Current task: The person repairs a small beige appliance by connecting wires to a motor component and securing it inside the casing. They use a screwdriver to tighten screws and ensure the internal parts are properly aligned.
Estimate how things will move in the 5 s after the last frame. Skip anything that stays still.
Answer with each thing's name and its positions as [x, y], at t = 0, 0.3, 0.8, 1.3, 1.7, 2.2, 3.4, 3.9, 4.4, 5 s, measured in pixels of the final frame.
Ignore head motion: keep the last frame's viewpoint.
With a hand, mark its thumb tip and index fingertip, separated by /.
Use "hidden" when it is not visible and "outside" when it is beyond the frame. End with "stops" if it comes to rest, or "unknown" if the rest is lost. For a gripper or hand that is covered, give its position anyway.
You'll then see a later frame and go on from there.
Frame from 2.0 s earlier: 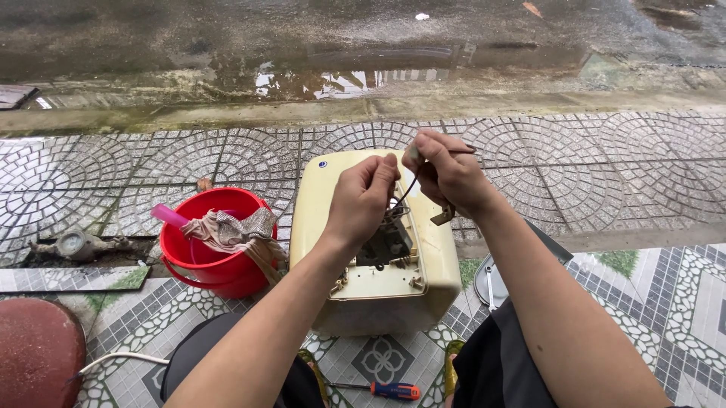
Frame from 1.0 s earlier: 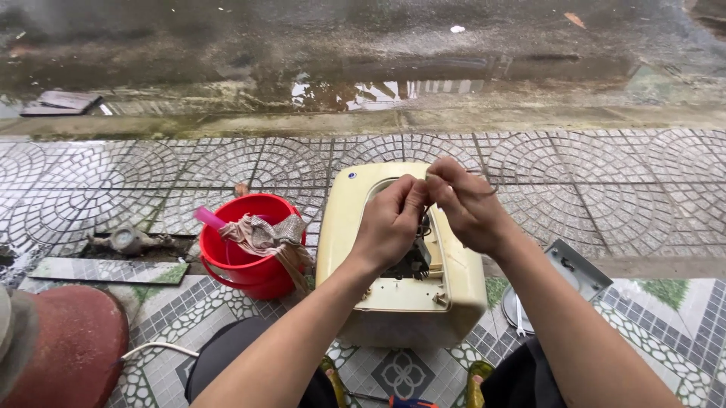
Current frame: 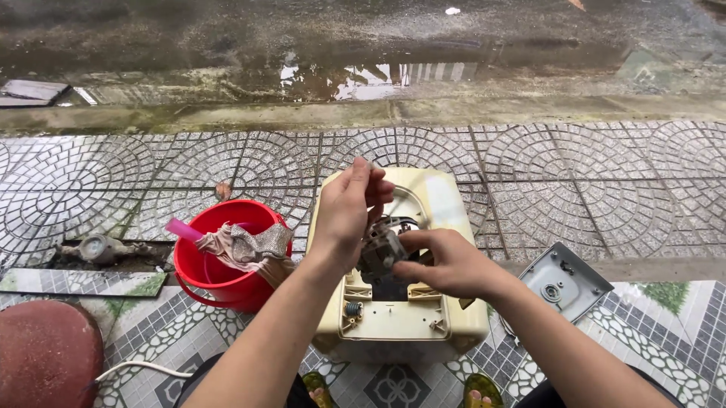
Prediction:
grey metal thermostat with wires: [383, 246] [395, 234] [411, 236] [396, 278] [395, 281] [395, 273] stops
oval heating element flange with black gasket: hidden hidden hidden [402, 237] [402, 237] [400, 234] [404, 233] [400, 226] stops
small metal clamp bracket: [466, 300] [478, 303] [471, 296] hidden hidden hidden hidden [455, 249] [447, 239] [445, 239]
left hand: [358, 157]/[382, 176] [389, 196]/[386, 204] [402, 243]/[392, 259] [397, 276]/[372, 285] [390, 273]/[371, 276] [368, 242]/[350, 240] [368, 230]/[374, 231] [374, 233]/[375, 234] [384, 239]/[372, 226] [380, 238]/[380, 234]
right hand: [393, 272]/[389, 256] [420, 239]/[406, 235] [404, 246]/[415, 220] [408, 303]/[403, 248] [405, 302]/[400, 259] [415, 253]/[413, 225] [404, 241]/[422, 223] [402, 241]/[421, 225] [401, 234]/[404, 207] [405, 238]/[397, 213]

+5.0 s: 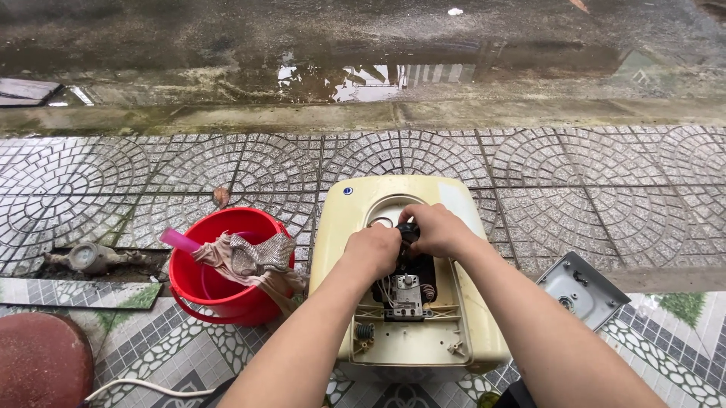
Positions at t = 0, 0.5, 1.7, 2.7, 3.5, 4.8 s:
oval heating element flange with black gasket: [408, 235] [406, 239] [399, 234] [401, 232] [400, 248] [400, 245]
left hand: [386, 254]/[385, 249] [382, 257]/[381, 256] [393, 241]/[391, 227] [393, 237]/[387, 227] [384, 248]/[390, 246] [384, 254]/[380, 251]
right hand: [413, 255]/[404, 227] [413, 248]/[404, 222] [411, 246]/[407, 229] [410, 241]/[405, 224] [408, 267]/[416, 257] [398, 256]/[415, 246]

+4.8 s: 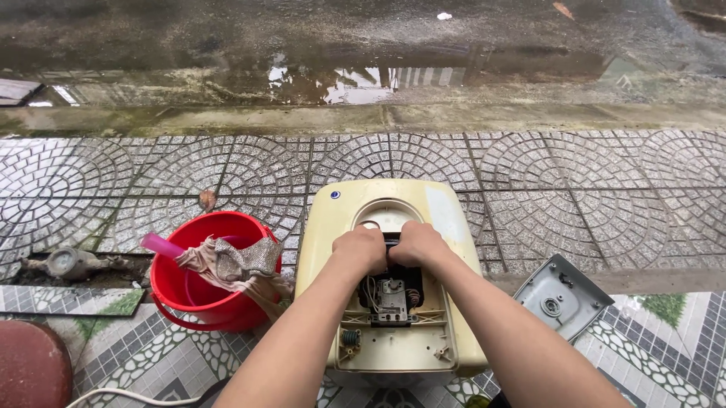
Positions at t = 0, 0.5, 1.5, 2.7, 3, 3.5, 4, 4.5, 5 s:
left hand: [375, 256]/[371, 252] [376, 251]/[370, 252] [379, 242]/[371, 247] [382, 242]/[369, 253] [388, 255]/[379, 262] [392, 260]/[381, 266] [375, 256]/[373, 257] [373, 249]/[373, 246] [369, 242]/[372, 240]
right hand: [389, 258]/[407, 248] [392, 260]/[409, 250] [395, 258]/[400, 261] [393, 263]/[396, 260] [388, 262]/[395, 261] [389, 263]/[398, 263] [390, 259]/[401, 257] [389, 255]/[406, 249] [388, 253]/[406, 248]

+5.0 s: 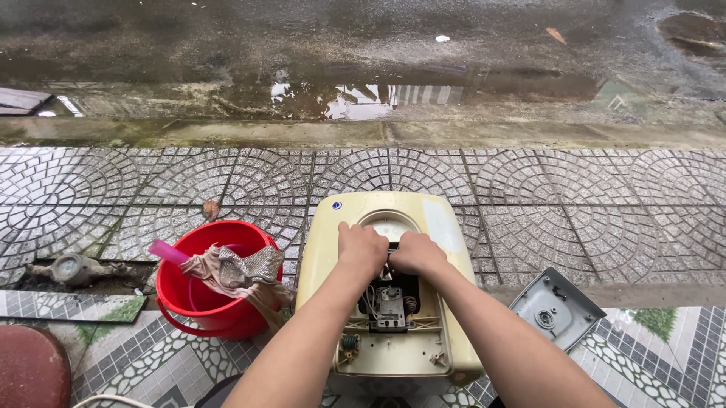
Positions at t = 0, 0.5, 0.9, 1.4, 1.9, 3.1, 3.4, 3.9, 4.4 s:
right hand: [389, 260]/[405, 257] [393, 267]/[408, 261] [395, 264]/[408, 262] [393, 263]/[404, 265] [396, 276]/[395, 260] [387, 263]/[393, 261] stops

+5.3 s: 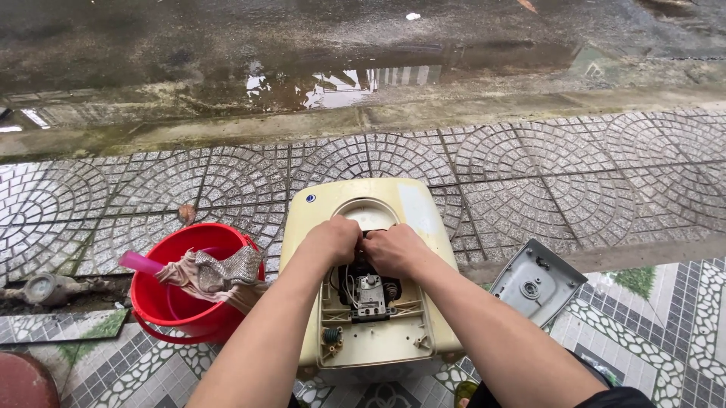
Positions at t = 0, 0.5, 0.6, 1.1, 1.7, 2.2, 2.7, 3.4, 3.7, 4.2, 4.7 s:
small metal clamp bracket: hidden hidden hidden hidden hidden [405, 250] [384, 237] [369, 251] stops
right hand: [370, 252]/[376, 251] [370, 253]/[376, 251] [369, 251]/[376, 250] [366, 253]/[371, 252] [366, 255]/[371, 251] [392, 250]/[373, 236] [369, 216]/[373, 211] [373, 242]/[371, 230] [371, 263]/[362, 245] [375, 261]/[367, 235] [372, 255]/[368, 252]

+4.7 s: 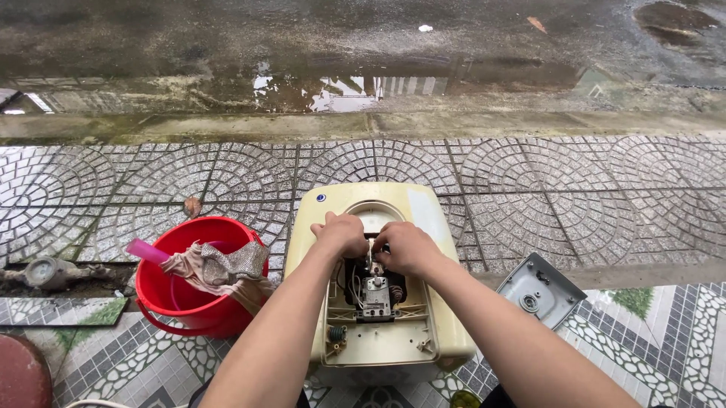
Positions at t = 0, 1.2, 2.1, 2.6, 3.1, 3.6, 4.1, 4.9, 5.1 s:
small metal clamp bracket: [372, 253] [364, 264] [359, 252] [361, 254] [362, 255] [361, 253] [359, 256] stops
left hand: [361, 249]/[352, 240] [352, 254]/[343, 264] [347, 243]/[341, 254] [349, 246]/[342, 258] [350, 246]/[343, 258] [348, 245]/[344, 256] [347, 247]/[340, 260] stops
right hand: [380, 257]/[375, 254] [562, 327]/[550, 311] [531, 318]/[525, 303] [521, 321]/[517, 312] [501, 308]/[496, 295] [480, 305]/[483, 292] [504, 287]/[506, 277] [536, 291]/[533, 278] [537, 289]/[532, 283]

